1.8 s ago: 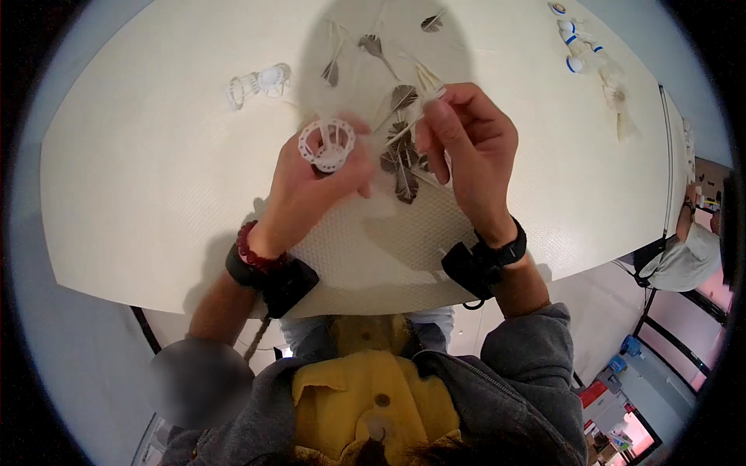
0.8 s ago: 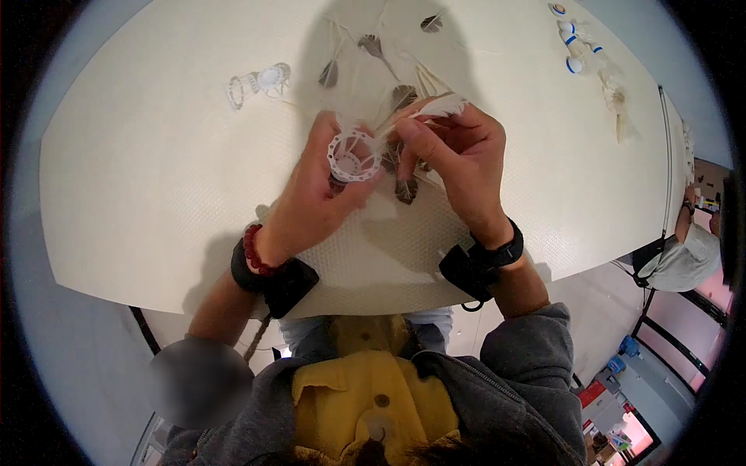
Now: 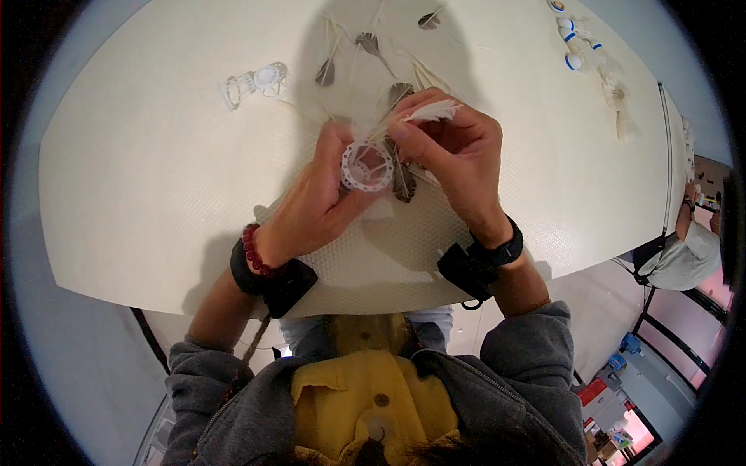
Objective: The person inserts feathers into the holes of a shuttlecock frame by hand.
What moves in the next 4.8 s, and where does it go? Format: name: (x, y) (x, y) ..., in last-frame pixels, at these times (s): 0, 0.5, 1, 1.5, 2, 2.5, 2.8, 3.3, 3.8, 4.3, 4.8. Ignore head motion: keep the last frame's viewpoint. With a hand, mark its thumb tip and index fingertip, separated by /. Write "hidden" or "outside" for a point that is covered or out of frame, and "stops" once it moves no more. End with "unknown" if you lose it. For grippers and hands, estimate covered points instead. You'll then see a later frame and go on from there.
white plastic shuttlecock frame: (367, 167) (373, 177) (368, 174) (370, 182) (367, 184) (370, 185) (365, 185) (362, 179) (345, 150) (350, 140) (311, 152)
white feather: (414, 115) (410, 126) (407, 123) (394, 137) (392, 140) (396, 138) (393, 145) (380, 141) hidden hidden hidden
left hand: (373, 186)/(367, 130) (379, 185)/(370, 142) (377, 187)/(364, 132) (383, 195)/(377, 141) (378, 198)/(372, 141) (378, 198)/(371, 150) (381, 198)/(372, 153) (377, 192)/(366, 143) (374, 172)/(357, 141) (364, 159)/(362, 131) (357, 148)/(338, 124)
right hand: (398, 133)/(395, 121) (396, 143)/(396, 131) (403, 135)/(404, 117) (391, 148)/(399, 139) (387, 150)/(393, 139) (389, 153)/(403, 142) (381, 160)/(400, 144) (379, 156)/(384, 138) (461, 78)/(461, 68) (432, 95)/(445, 78) (425, 99)/(431, 93)

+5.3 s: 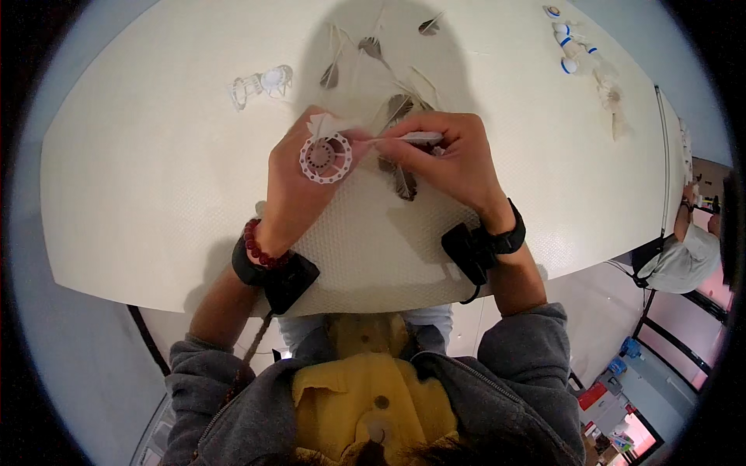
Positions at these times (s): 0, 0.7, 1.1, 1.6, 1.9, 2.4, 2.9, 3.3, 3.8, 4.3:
white plastic shuttlecock frame: (325, 157) (316, 156) (314, 160) (317, 164) (316, 168) (313, 179) (313, 168) (314, 170) (316, 172) (313, 153)
white feather: (331, 126) (330, 128) (330, 129) (334, 135) (333, 141) (332, 159) (330, 142) (332, 143) (336, 151) (333, 120)
white feather: (406, 139) (412, 127) (404, 131) (412, 139) (413, 136) (409, 145) (416, 141) (409, 150) (411, 155) (409, 161)
left hand: (367, 152)/(356, 137) (367, 160)/(367, 152) (362, 154)/(356, 146) (364, 154)/(358, 140) (364, 156)/(360, 141) (358, 154)/(350, 145) (363, 152)/(363, 134) (355, 153)/(347, 142) (360, 151)/(360, 131) (367, 157)/(357, 153)
right hand: (387, 148)/(385, 143) (394, 143)/(392, 136) (389, 153)/(390, 129) (390, 150)/(387, 136) (389, 149)/(389, 138) (387, 155)/(385, 143) (395, 150)/(397, 137) (391, 153)/(390, 141) (394, 155)/(388, 137) (388, 167)/(384, 151)

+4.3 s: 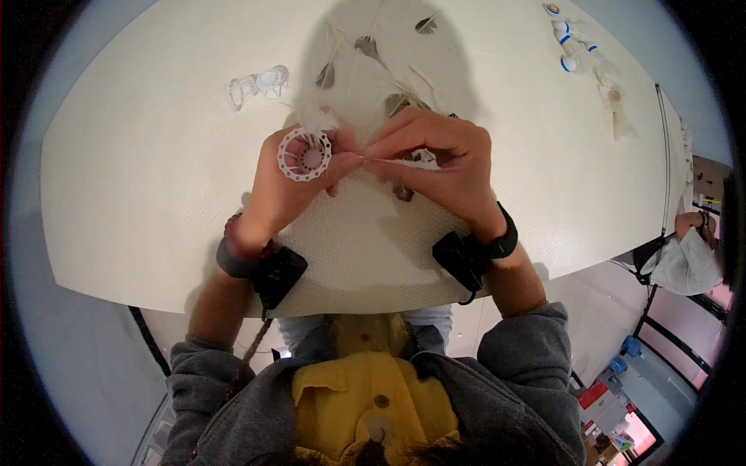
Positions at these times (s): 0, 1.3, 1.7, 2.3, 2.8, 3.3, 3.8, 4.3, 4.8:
white plastic shuttlecock frame: (304, 155) (296, 145) (296, 147) (290, 157) (297, 168) (295, 158) (301, 166) (293, 157) (333, 153)
white feather: (324, 121) hidden hidden (302, 124) (316, 149) (310, 125) (319, 139) (302, 124) hidden
white feather: (401, 162) (401, 168) (399, 168) (391, 151) (395, 153) (398, 154) (392, 149) (398, 143) (415, 128)
left hand: (358, 158)/(349, 154) (346, 145)/(351, 142) (349, 150)/(349, 147) (339, 150)/(336, 145) (342, 154)/(339, 143) (337, 142)/(330, 133) (351, 154)/(341, 140) (343, 149)/(338, 148) (354, 170)/(343, 123)
right hand: (380, 168)/(374, 152) (384, 166)/(375, 150) (382, 167)/(373, 152) (382, 156)/(378, 144) (382, 157)/(379, 149) (381, 155)/(381, 148) (379, 159)/(375, 145) (375, 152)/(372, 139) (387, 140)/(385, 128)

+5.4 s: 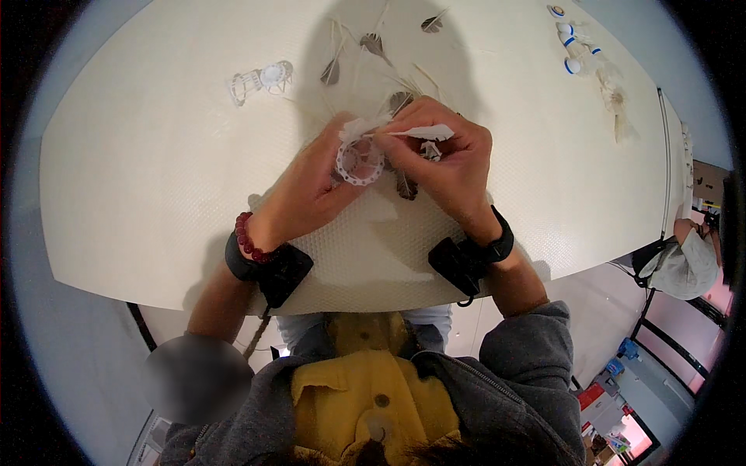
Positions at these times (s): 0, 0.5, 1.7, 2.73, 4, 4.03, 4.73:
white plastic shuttlecock frame: (359, 162) (365, 168) (367, 174) (367, 174) (337, 126) (335, 125) (347, 125)
white feather: (411, 133) (401, 129) (395, 134) (391, 140) hidden hidden hidden
left hand: (370, 171)/(369, 124) (374, 178)/(377, 142) (379, 191)/(385, 152) (376, 188)/(384, 147) (358, 149)/(349, 128) (356, 148)/(348, 125) (353, 142)/(354, 108)
right hand: (385, 142)/(389, 132) (380, 155)/(388, 127) (388, 149)/(409, 141) (388, 148)/(403, 145) (439, 95)/(451, 71) (436, 97)/(447, 73) (439, 95)/(445, 100)

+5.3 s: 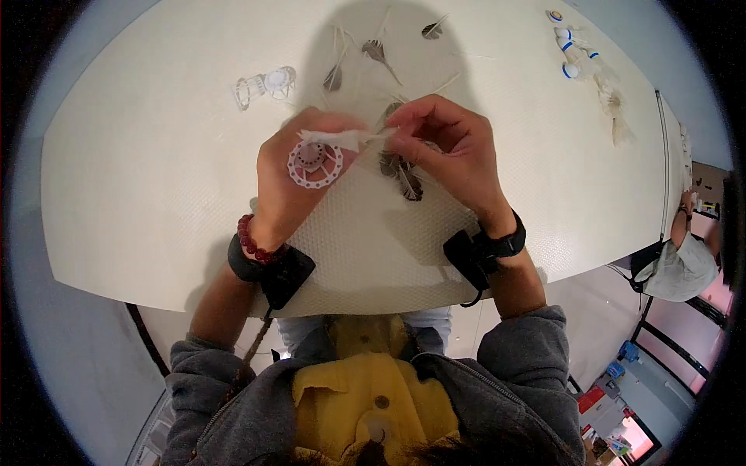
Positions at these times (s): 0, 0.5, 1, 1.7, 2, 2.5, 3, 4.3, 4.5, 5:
white plastic shuttlecock frame: (315, 162) (314, 157) (313, 152) (346, 143) (361, 152) (363, 155) (368, 158) (371, 168) stops
white feather: (344, 140) (338, 128) hidden hidden hidden hidden (383, 125) hidden hidden hidden
white feather: (394, 133) (390, 131) (392, 131) (421, 117) (428, 117) (419, 121) (419, 123) (403, 129) stops
left hand: (350, 148)/(346, 122) (354, 150)/(346, 146) (355, 143)/(349, 147) (355, 159)/(341, 111) (370, 167)/(357, 113) (372, 167)/(367, 122) (371, 172)/(370, 126) (378, 179)/(376, 131) stops
right hand: (396, 141)/(394, 122) (412, 125)/(399, 114) (394, 153)/(384, 133) (414, 124)/(415, 126) (427, 122)/(423, 122) (414, 126)/(414, 129) (414, 132)/(421, 125) (394, 144)/(406, 140) (393, 148)/(412, 144) (399, 150)/(414, 143)

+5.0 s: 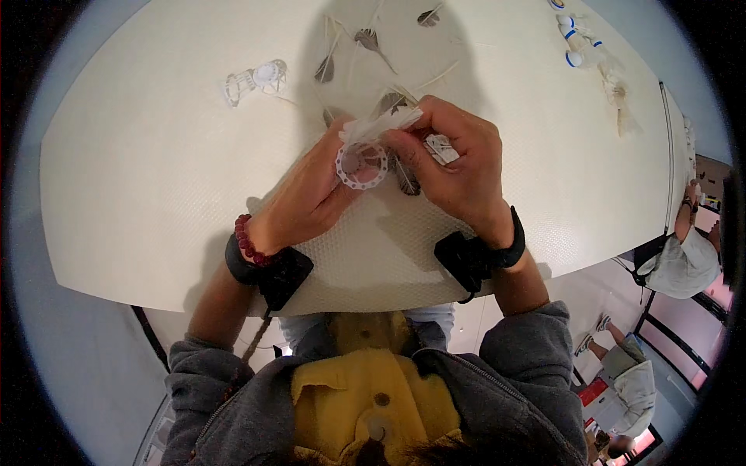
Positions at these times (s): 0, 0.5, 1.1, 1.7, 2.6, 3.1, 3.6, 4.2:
right hand: (389, 141)/(406, 134) (388, 142)/(404, 136) (382, 142)/(398, 147) (390, 142)/(404, 141) (387, 156)/(410, 148) (385, 155)/(409, 151) (400, 136)/(409, 130) (391, 143)/(405, 135)

